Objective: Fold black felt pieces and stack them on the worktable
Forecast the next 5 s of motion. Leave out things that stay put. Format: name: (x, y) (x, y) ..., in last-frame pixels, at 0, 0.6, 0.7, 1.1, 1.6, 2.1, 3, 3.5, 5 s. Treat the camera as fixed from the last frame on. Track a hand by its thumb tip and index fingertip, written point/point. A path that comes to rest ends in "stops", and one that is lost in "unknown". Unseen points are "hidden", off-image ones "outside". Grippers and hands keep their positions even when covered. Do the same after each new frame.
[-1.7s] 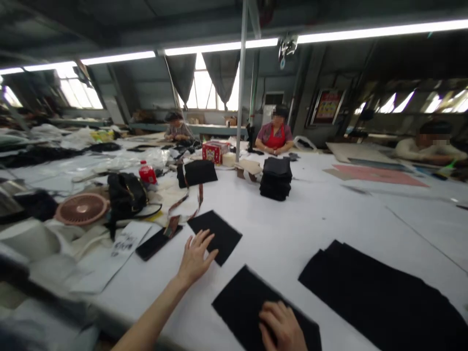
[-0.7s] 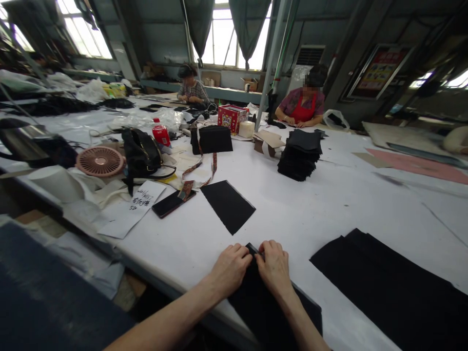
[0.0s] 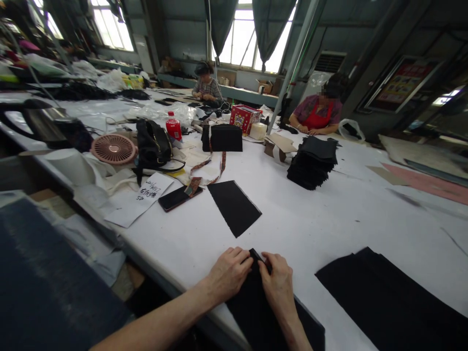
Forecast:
black felt piece: (269, 307) (267, 306) (267, 305) (266, 303) (266, 302) (264, 301) (264, 305) (264, 310) (266, 319)
left hand: (250, 270)/(254, 267) (250, 268)/(259, 255) (249, 267)/(258, 255) (250, 265)/(256, 255) (249, 264)/(256, 254) (247, 262)/(257, 253) (246, 267)/(258, 255) (249, 269)/(263, 258) (268, 294)/(282, 285)
right hand: (263, 262)/(261, 254) (261, 271)/(255, 257) (261, 272)/(254, 256) (259, 271)/(252, 256) (259, 270)/(252, 254) (259, 268)/(251, 255) (271, 277)/(261, 261) (273, 279)/(264, 265) (302, 312)/(288, 297)

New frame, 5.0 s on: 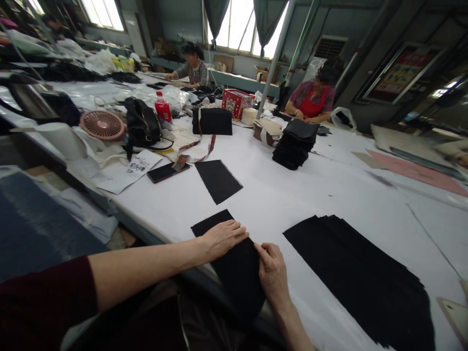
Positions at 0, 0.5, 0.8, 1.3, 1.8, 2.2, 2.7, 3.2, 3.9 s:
black felt piece: (234, 258) (234, 258) (233, 257) (235, 257) (236, 258) (234, 257) (233, 254) (234, 256) (287, 276)
left hand: (238, 242)/(250, 235) (243, 247)/(254, 242) (247, 252)/(259, 247) (251, 257)/(266, 253) (254, 262)/(271, 257) (257, 265)/(275, 261) (258, 266)/(275, 261) (241, 246)/(258, 245) (281, 241)/(276, 243)
right hand: (263, 253)/(254, 244) (269, 259)/(258, 250) (272, 263)/(261, 254) (278, 271)/(267, 261) (280, 275)/(270, 266) (282, 277)/(272, 270) (289, 283)/(279, 264) (284, 284)/(275, 263) (323, 280)/(311, 274)

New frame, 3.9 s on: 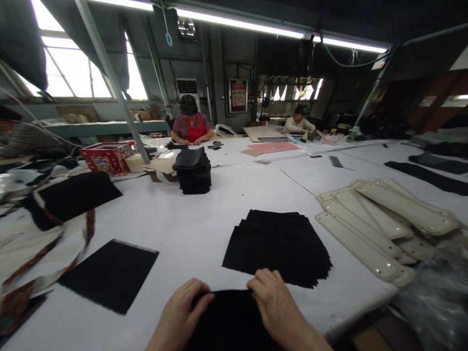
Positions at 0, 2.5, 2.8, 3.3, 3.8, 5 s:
black felt piece: (112, 274) (179, 338) outside (180, 342) (179, 348) (176, 345)
left hand: (210, 292)/(209, 298) outside/(160, 343) outside (143, 339)/(146, 332) (141, 336)/(148, 324) (140, 326)/(149, 302)
right hand: (257, 291)/(248, 295) outside (171, 307)/(174, 299) (163, 301)/(165, 295) (159, 304)/(154, 301) (154, 317)/(145, 310)

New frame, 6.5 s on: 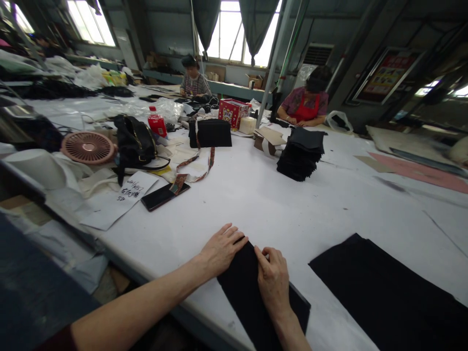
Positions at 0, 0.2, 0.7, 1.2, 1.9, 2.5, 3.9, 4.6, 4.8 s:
left hand: (238, 251)/(249, 241) (239, 251)/(250, 241) (241, 254)/(254, 244) (244, 256)/(255, 246) (248, 255)/(259, 245) (252, 264)/(269, 256) (272, 286)/(289, 280) (282, 298)/(299, 290) (282, 300)/(300, 292)
right hand: (263, 259)/(254, 246) (263, 260)/(255, 247) (263, 261)/(255, 249) (268, 267)/(260, 255) (272, 267)/(263, 255) (282, 277)/(271, 265) (305, 305)/(291, 291) (311, 314)/(297, 299) (314, 317)/(301, 304)

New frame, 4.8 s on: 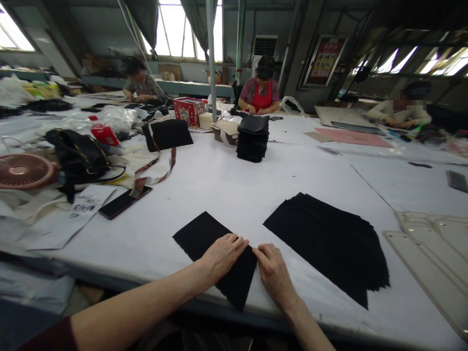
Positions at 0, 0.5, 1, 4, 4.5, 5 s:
left hand: (237, 253)/(251, 243) (241, 257)/(255, 246) (228, 255)/(246, 244) unknown
right hand: (260, 256)/(251, 251) (265, 262)/(254, 252) (271, 263)/(260, 253) unknown

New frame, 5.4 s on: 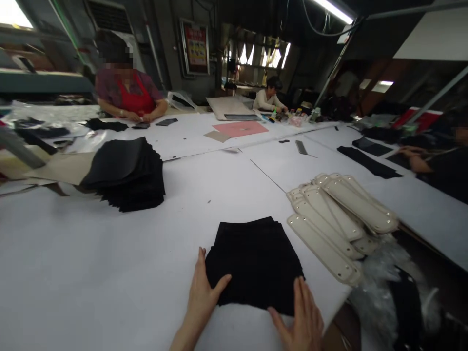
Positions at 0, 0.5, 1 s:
stack of folded black felt pieces: (254, 264) (257, 253) (259, 252)
left hand: (224, 271)/(200, 248) (235, 266)/(211, 247) (258, 216)/(244, 212)
right hand: (269, 307)/(291, 282) (277, 260)/(298, 243) unknown

